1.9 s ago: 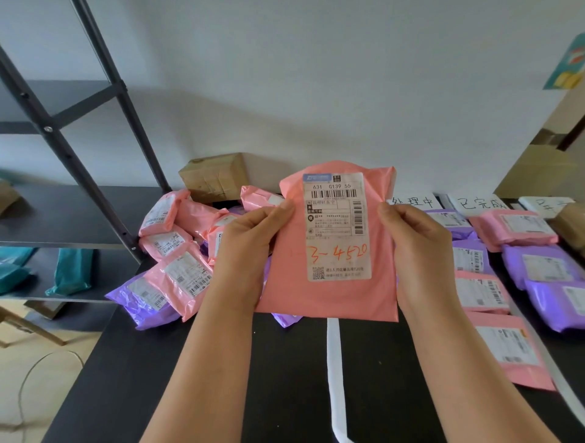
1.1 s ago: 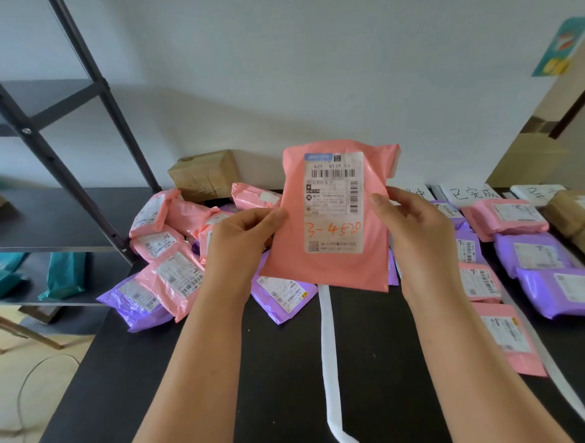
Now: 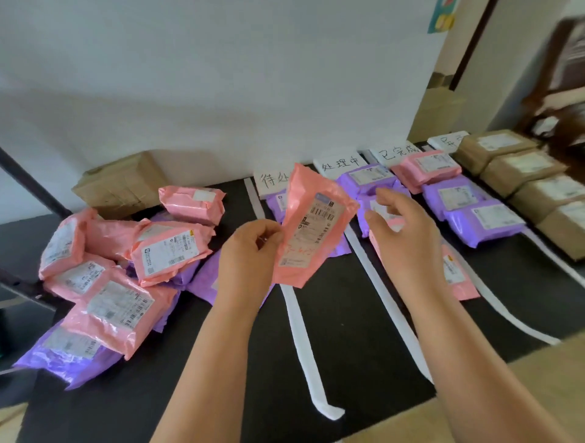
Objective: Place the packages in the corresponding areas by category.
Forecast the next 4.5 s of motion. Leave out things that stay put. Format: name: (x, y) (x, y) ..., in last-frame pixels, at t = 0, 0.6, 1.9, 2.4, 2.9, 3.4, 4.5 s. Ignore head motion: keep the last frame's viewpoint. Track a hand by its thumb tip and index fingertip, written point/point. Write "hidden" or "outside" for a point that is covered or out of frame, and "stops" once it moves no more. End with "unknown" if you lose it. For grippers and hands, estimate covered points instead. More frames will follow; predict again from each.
pink mailer with orange handwriting: (309, 227) (526, 287) (574, 258) (563, 250) (557, 252) (576, 253) outside
left hand: (276, 231)/(285, 229) (468, 259)/(483, 262) (509, 273)/(503, 271) (508, 276)/(496, 266) (511, 289)/(503, 261) (511, 286)/(501, 257) outside/(342, 416)
right hand: (371, 209)/(377, 188) (557, 281)/(550, 275) outside/(581, 254) (559, 258)/(554, 236) (544, 268)/(529, 250) (546, 263)/(533, 246) (400, 392)/(380, 354)

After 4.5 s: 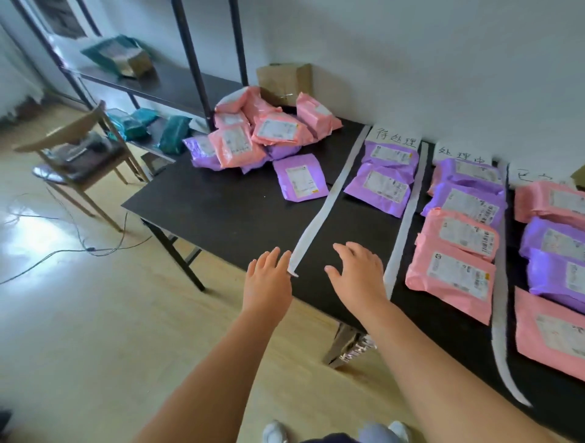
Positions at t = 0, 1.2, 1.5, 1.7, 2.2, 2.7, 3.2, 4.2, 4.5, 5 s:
pink mailer with yellow-marked label: (280, 131) (280, 131) (280, 131) (279, 133) (279, 136) (275, 123) (271, 103) (254, 89) (253, 90) (252, 85)
left hand: (286, 270)/(285, 244) (234, 151)/(240, 139) (245, 136)/(255, 125) (251, 137)/(261, 123) (255, 140)/(264, 132) (249, 114)/(257, 105) (244, 78)/(248, 77) (217, 49)/(220, 51) (215, 48)/(215, 48) (217, 48)/(220, 49)
right hand: (329, 265)/(336, 241) (278, 149)/(285, 142) (285, 132)/(291, 135) (289, 133)/(296, 137) (294, 135)/(295, 138) (290, 114)/(286, 114) (286, 78)/(282, 76) (273, 62)/(273, 64) (279, 60)/(282, 62) (248, 58)/(249, 69)

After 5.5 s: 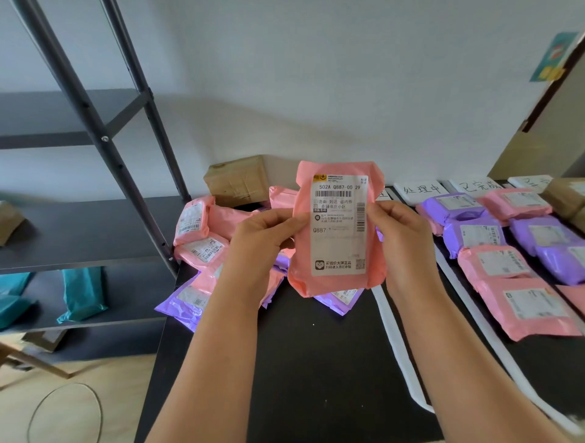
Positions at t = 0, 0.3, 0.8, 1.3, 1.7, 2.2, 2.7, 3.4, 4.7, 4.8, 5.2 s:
pink mailer with yellow-marked label: (338, 228) (336, 228) (324, 228) (331, 226) (338, 216) (337, 209) (374, 275) outside outside outside outside
left hand: (302, 217)/(309, 216) (301, 218)/(309, 215) (288, 214)/(296, 215) (295, 212)/(303, 212) (312, 233)/(313, 221) (311, 227)/(312, 219) (352, 268)/(359, 265) (535, 335)/(546, 343) (567, 324)/(550, 302) (557, 326)/(539, 306) (542, 339)/(533, 340)
right hand: (370, 206)/(363, 214) (370, 208)/(363, 212) (351, 211)/(350, 222) (358, 212)/(355, 220) (366, 209)/(360, 215) (366, 212)/(370, 209) (410, 267)/(428, 244) outside outside outside outside

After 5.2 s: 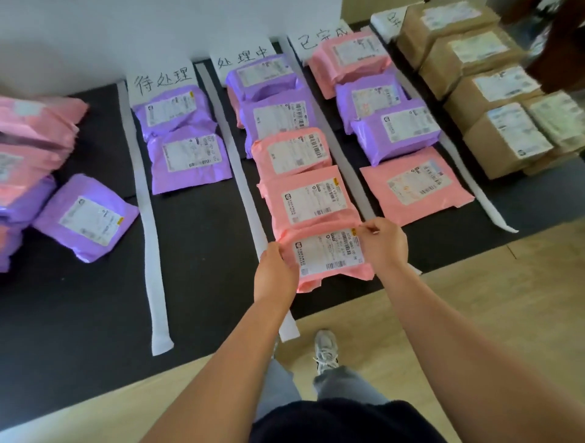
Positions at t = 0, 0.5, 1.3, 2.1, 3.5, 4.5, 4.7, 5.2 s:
pink mailer with yellow-marked label: (325, 252) (320, 251) (318, 247) (343, 240) stops
left hand: (290, 248)/(287, 250) (295, 263)/(291, 247) (286, 262)/(270, 242) (17, 371)/outside outside outside outside outside
right hand: (362, 226)/(360, 229) (348, 251)/(346, 227) (344, 239)/(340, 222) (96, 329)/(96, 302) outside outside outside outside

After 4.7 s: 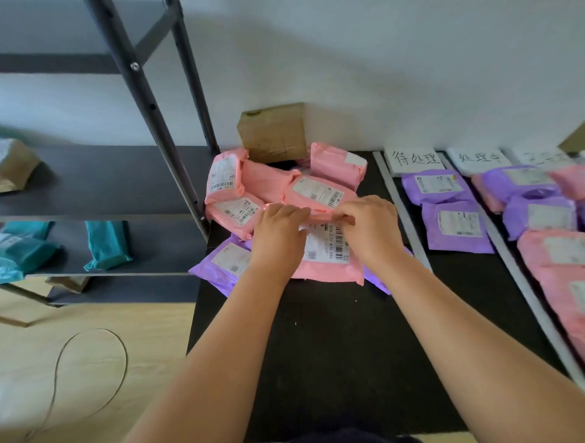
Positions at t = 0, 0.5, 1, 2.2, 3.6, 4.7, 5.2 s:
pink mailer with black-and-white label: (322, 247) (336, 223) (350, 200) (361, 213) (357, 230) outside outside
left hand: (299, 234)/(304, 214) (307, 209)/(313, 216) (321, 198)/(326, 197) (339, 187)/(331, 205) (351, 202)/(351, 214) (559, 326)/(543, 309) outside
right hand: (342, 219)/(331, 219) (387, 199)/(387, 182) (380, 197)/(384, 192) (414, 192)/(409, 206) (392, 214)/(397, 201) outside outside

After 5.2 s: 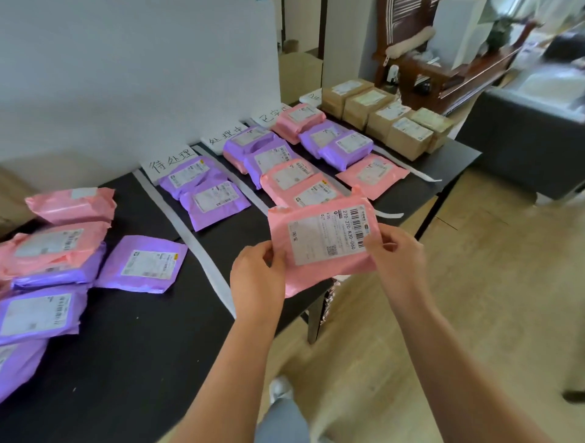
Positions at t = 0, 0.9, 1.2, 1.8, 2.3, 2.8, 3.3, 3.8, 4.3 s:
pink mailer with black-and-white label: (325, 239) (309, 173) (293, 167) stops
left hand: (278, 246)/(276, 241) (280, 177)/(278, 176) (272, 174)/(268, 172) (278, 184)/(274, 172) (271, 184)/(263, 170) (238, 217)/(226, 202) (187, 280)/(167, 266) (104, 302)/(99, 285) (116, 291)/(119, 277)
right hand: (371, 231)/(366, 225) (340, 158)/(337, 154) (318, 152)/(314, 151) (319, 161)/(306, 160) (298, 173)/(294, 161) (267, 204)/(262, 189) (227, 256)/(220, 239) (157, 275)/(158, 262) (152, 273)/(156, 260)

